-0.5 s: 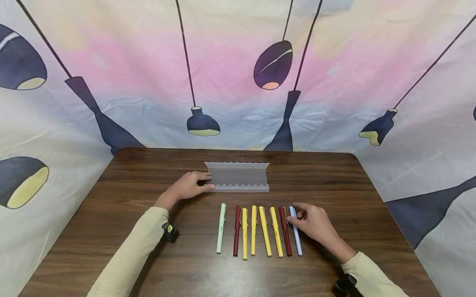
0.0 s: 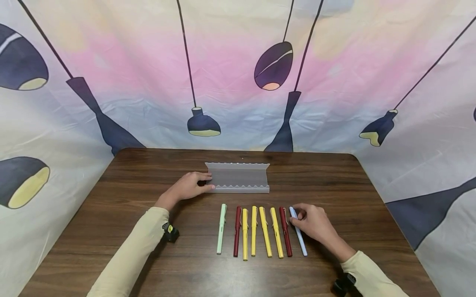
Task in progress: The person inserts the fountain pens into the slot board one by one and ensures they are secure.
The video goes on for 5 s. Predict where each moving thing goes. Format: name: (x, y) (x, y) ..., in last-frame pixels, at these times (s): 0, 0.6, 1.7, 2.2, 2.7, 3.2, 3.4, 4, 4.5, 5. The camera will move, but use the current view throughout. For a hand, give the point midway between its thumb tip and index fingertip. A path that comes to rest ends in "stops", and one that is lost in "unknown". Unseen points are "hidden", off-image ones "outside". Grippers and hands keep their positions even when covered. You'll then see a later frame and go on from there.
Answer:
light blue fountain pen: (299, 231) (302, 227) (290, 194) (282, 181) (276, 170) (269, 167) (267, 167) (265, 173) stops
right hand: (286, 215) (292, 209) (282, 177) (274, 166) (269, 156) (264, 154) (262, 155) (259, 160) (259, 160) (265, 160)

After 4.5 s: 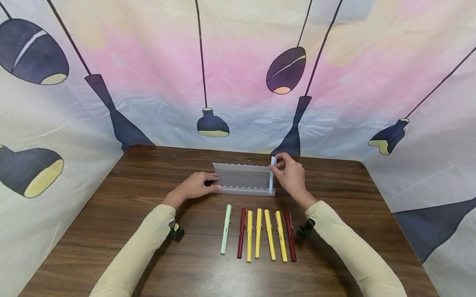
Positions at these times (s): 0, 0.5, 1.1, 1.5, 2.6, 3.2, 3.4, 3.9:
right hand: (266, 162) (273, 163) (288, 179) (289, 199) (281, 216) (281, 217) (281, 217) (285, 209)

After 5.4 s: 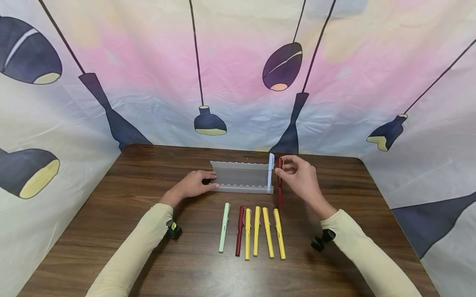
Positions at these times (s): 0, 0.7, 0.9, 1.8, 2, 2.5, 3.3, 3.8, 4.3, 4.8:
dark red fountain pen: (280, 181) (270, 168) (268, 167) (264, 169) stops
right hand: (272, 165) (264, 155) (263, 154) (259, 158) (258, 160) (257, 160) (258, 159) (265, 163) (277, 182) (272, 203)

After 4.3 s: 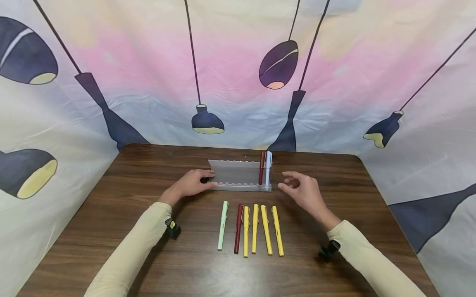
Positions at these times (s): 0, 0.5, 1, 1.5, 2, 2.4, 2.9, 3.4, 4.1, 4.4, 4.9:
yellow fountain pen: (277, 231) (277, 231) (277, 231) (277, 230) (281, 229) (282, 226) (282, 207) (275, 187) (261, 170) (258, 166) (256, 167)
right hand: (275, 180) (270, 201) (266, 212) (265, 213) (269, 212) (271, 207) (272, 189) (267, 170) (256, 155) (253, 152) (251, 154)

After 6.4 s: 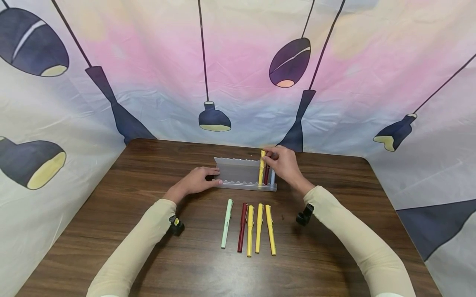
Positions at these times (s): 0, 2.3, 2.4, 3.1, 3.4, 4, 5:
yellow fountain pen: (271, 229) (271, 229) (271, 229) (272, 230) (274, 230) (278, 220) (272, 190)
right hand: (257, 153) (261, 209) (260, 209) (261, 211) (262, 210) (268, 201) (267, 172)

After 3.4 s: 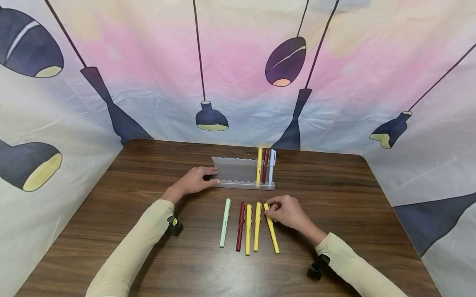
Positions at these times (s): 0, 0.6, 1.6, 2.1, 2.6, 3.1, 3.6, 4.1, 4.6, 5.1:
yellow fountain pen: (271, 229) (276, 218) (270, 189) (263, 172) (256, 164) (253, 166) stops
right hand: (260, 209) (265, 200) (264, 171) (258, 157) (252, 150) (249, 153) stops

